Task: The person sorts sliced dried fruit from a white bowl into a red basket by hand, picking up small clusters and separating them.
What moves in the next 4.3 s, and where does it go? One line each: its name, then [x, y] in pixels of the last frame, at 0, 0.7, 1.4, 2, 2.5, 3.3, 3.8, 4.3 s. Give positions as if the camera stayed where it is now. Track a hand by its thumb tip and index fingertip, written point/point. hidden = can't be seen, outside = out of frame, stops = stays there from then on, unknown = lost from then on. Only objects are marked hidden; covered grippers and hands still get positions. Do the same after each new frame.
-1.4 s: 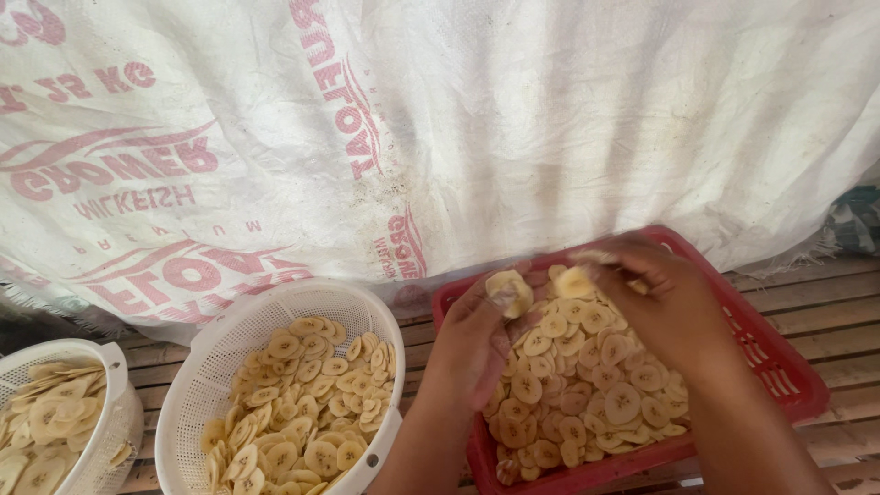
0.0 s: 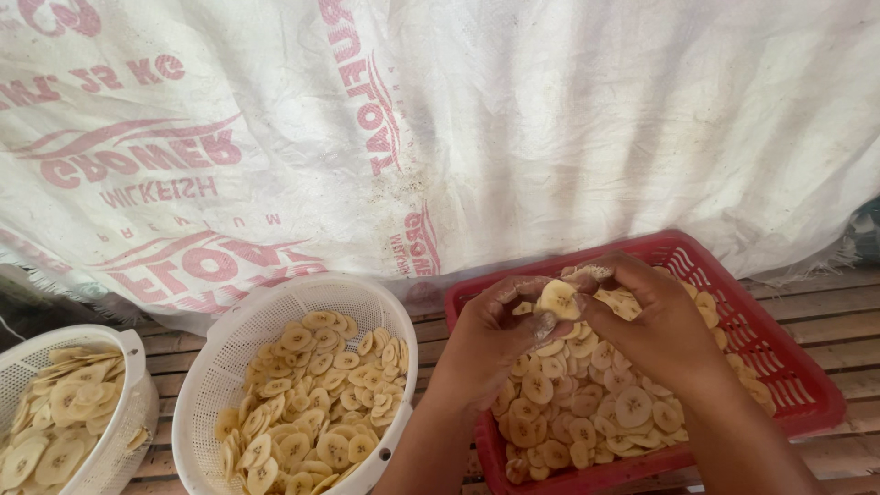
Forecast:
small stack of banana slices: [555, 300] [538, 290] hidden hidden hidden hidden hidden hidden
cluster of banana slices: hidden hidden hidden [316, 354] [436, 292] [559, 298] [554, 291] [557, 301]
left hand: [547, 312]/[554, 290] [522, 308]/[521, 279] [316, 288]/[324, 276] [320, 359]/[308, 343] [418, 291]/[425, 285] [544, 300]/[554, 280] [548, 297]/[551, 279] [570, 321]/[569, 295]
right hand: [577, 303]/[572, 281] [618, 270]/[614, 255] [686, 234]/[682, 220] [662, 245]/[660, 227] [585, 310]/[579, 293] [589, 290]/[583, 269] [588, 297]/[583, 267] [584, 304]/[577, 270]

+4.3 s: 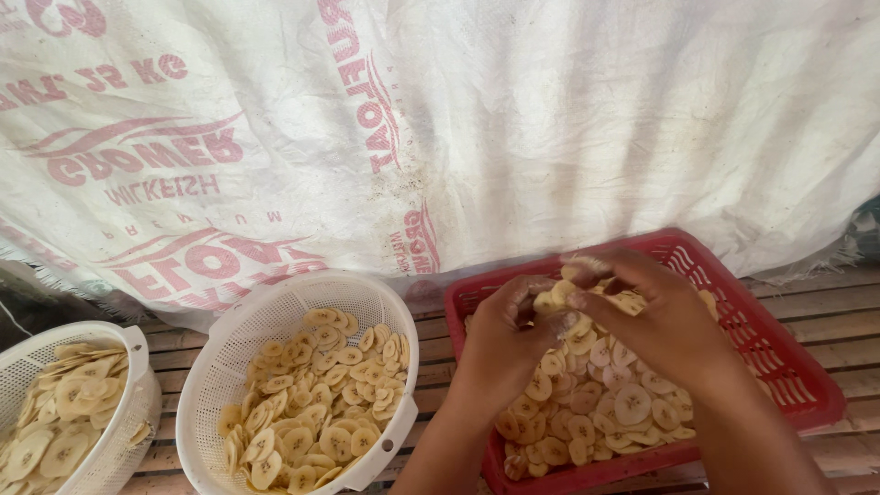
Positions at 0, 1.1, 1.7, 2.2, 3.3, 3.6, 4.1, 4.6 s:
cluster of banana slices: [554, 298] [521, 295] [512, 307] [524, 299] [544, 270] [543, 280] [519, 270] [542, 292]
left hand: [566, 318]/[566, 292] [544, 299]/[536, 302] [519, 274]/[519, 296] [523, 276]/[520, 291] [537, 285]/[527, 266] [560, 299]/[548, 273] [524, 281]/[517, 266] [559, 302]/[550, 285]
right hand: [580, 301]/[573, 268] [627, 266]/[627, 249] [624, 261]/[627, 243] [555, 300]/[555, 285] [592, 276]/[593, 256] [577, 293]/[572, 268] [622, 272]/[622, 256] [592, 305]/[576, 274]

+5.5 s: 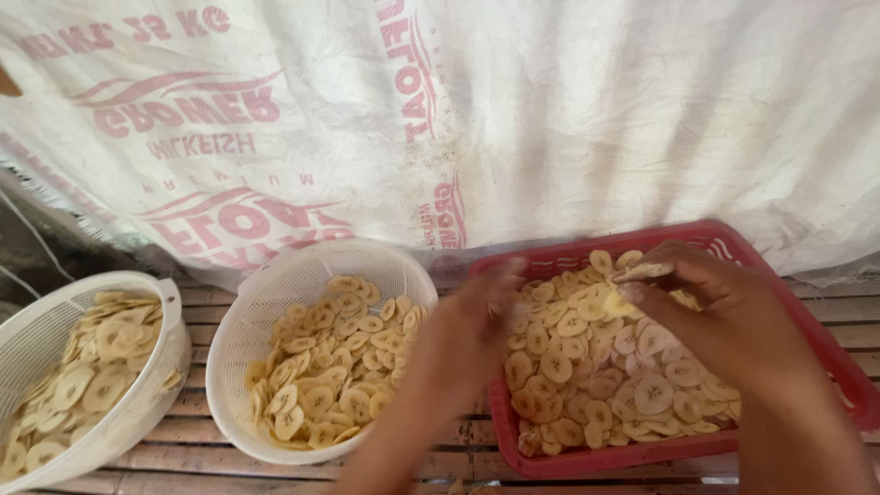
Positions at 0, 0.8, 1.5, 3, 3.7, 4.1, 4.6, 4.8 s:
handful of banana slices: hidden hidden [307, 352] [571, 288] [573, 289] [566, 285] [552, 287] [544, 278]
left hand: [513, 312]/[516, 267] [302, 376]/[290, 373] [298, 362]/[294, 347] [568, 282]/[581, 256] [572, 286]/[583, 264] [563, 282]/[573, 264] [540, 264]/[560, 253] [532, 273]/[537, 235]
right hand: [634, 292]/[628, 276] [652, 286]/[643, 268] [634, 290]/[630, 280] [605, 293]/[605, 256] [595, 301]/[600, 265] [657, 260]/[656, 233] [634, 261]/[629, 247] [585, 306]/[587, 271]

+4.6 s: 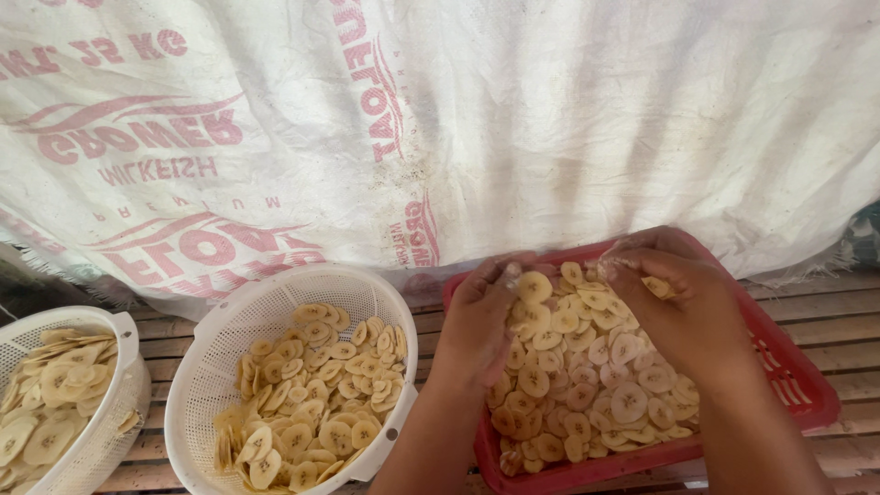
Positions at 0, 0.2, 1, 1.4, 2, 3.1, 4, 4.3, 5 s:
handful of banana slices: [527, 297] [519, 288] [508, 279] [533, 290] [522, 285] [513, 281] [541, 304] [542, 299] [545, 314]
left hand: [514, 275]/[533, 263] [506, 285]/[509, 244] [501, 299]/[494, 230] [538, 317]/[534, 243] [533, 296]/[515, 229] [544, 298]/[517, 231] [534, 310]/[541, 259] [540, 302]/[556, 265] [529, 282]/[557, 257]
right hand: [607, 269]/[601, 255] [561, 316]/[562, 281] [504, 491]/[500, 478] [570, 319]/[563, 279] [595, 307]/[577, 268] [614, 291]/[619, 269] [573, 304]/[564, 278] [578, 303]/[579, 265] [557, 310]/[557, 282]

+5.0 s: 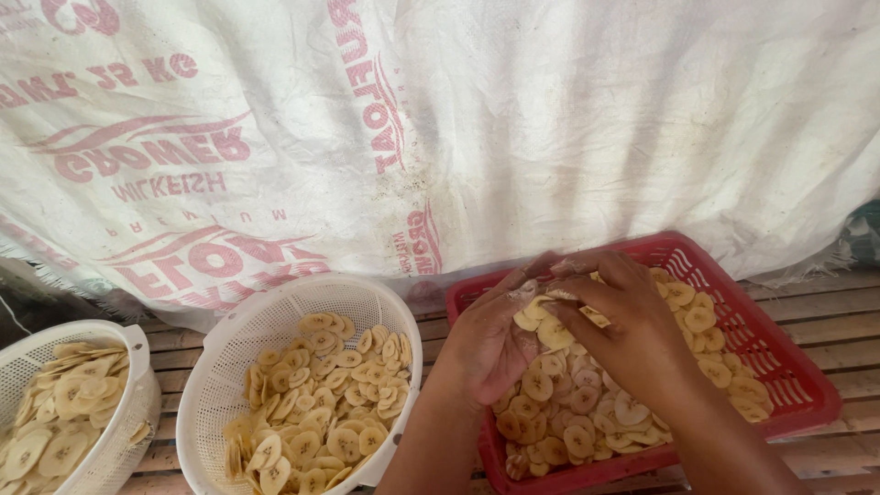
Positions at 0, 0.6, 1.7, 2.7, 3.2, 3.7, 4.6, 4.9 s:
handful of banana slices: [545, 316] [522, 294] [545, 297] [542, 298] [552, 286] [554, 294] [579, 280] [563, 287]
left hand: [527, 285]/[555, 259] [492, 268]/[519, 243] [542, 305]/[519, 246] [526, 296]/[518, 246] [537, 297]/[515, 241] [541, 304]/[528, 251] [563, 320]/[554, 254] [537, 308]/[519, 252]
right hand: [556, 312]/[555, 285] [597, 277]/[589, 254] [571, 292]/[569, 267] [586, 282]/[584, 257] [549, 310]/[568, 284] [557, 312]/[580, 306] [578, 298]/[590, 279] [595, 299]/[595, 279]

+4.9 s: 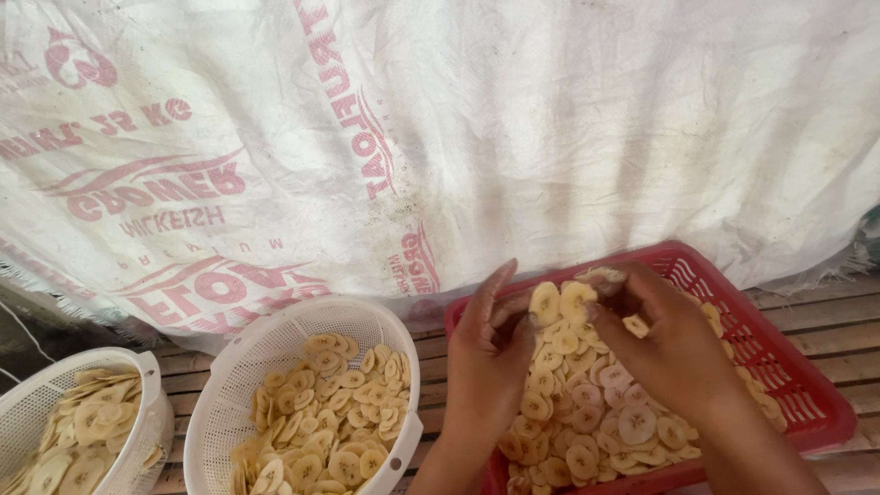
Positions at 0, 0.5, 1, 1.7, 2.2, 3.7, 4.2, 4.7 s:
handful of banana slices: [558, 302] [556, 307] [556, 324] hidden hidden hidden hidden hidden
left hand: [531, 324]/[512, 268] [536, 327]/[528, 273] [537, 326]/[542, 283] [456, 302]/[459, 265] [376, 351]/[369, 337] [520, 302]/[537, 288] [516, 307]/[534, 290] [504, 304]/[517, 290]
right hand: [591, 314]/[591, 292] [572, 324]/[578, 287] [568, 338]/[569, 301] [628, 289]/[624, 268] [624, 291]/[625, 273] [555, 332]/[550, 294] [557, 320]/[552, 286] [620, 280]/[617, 261]

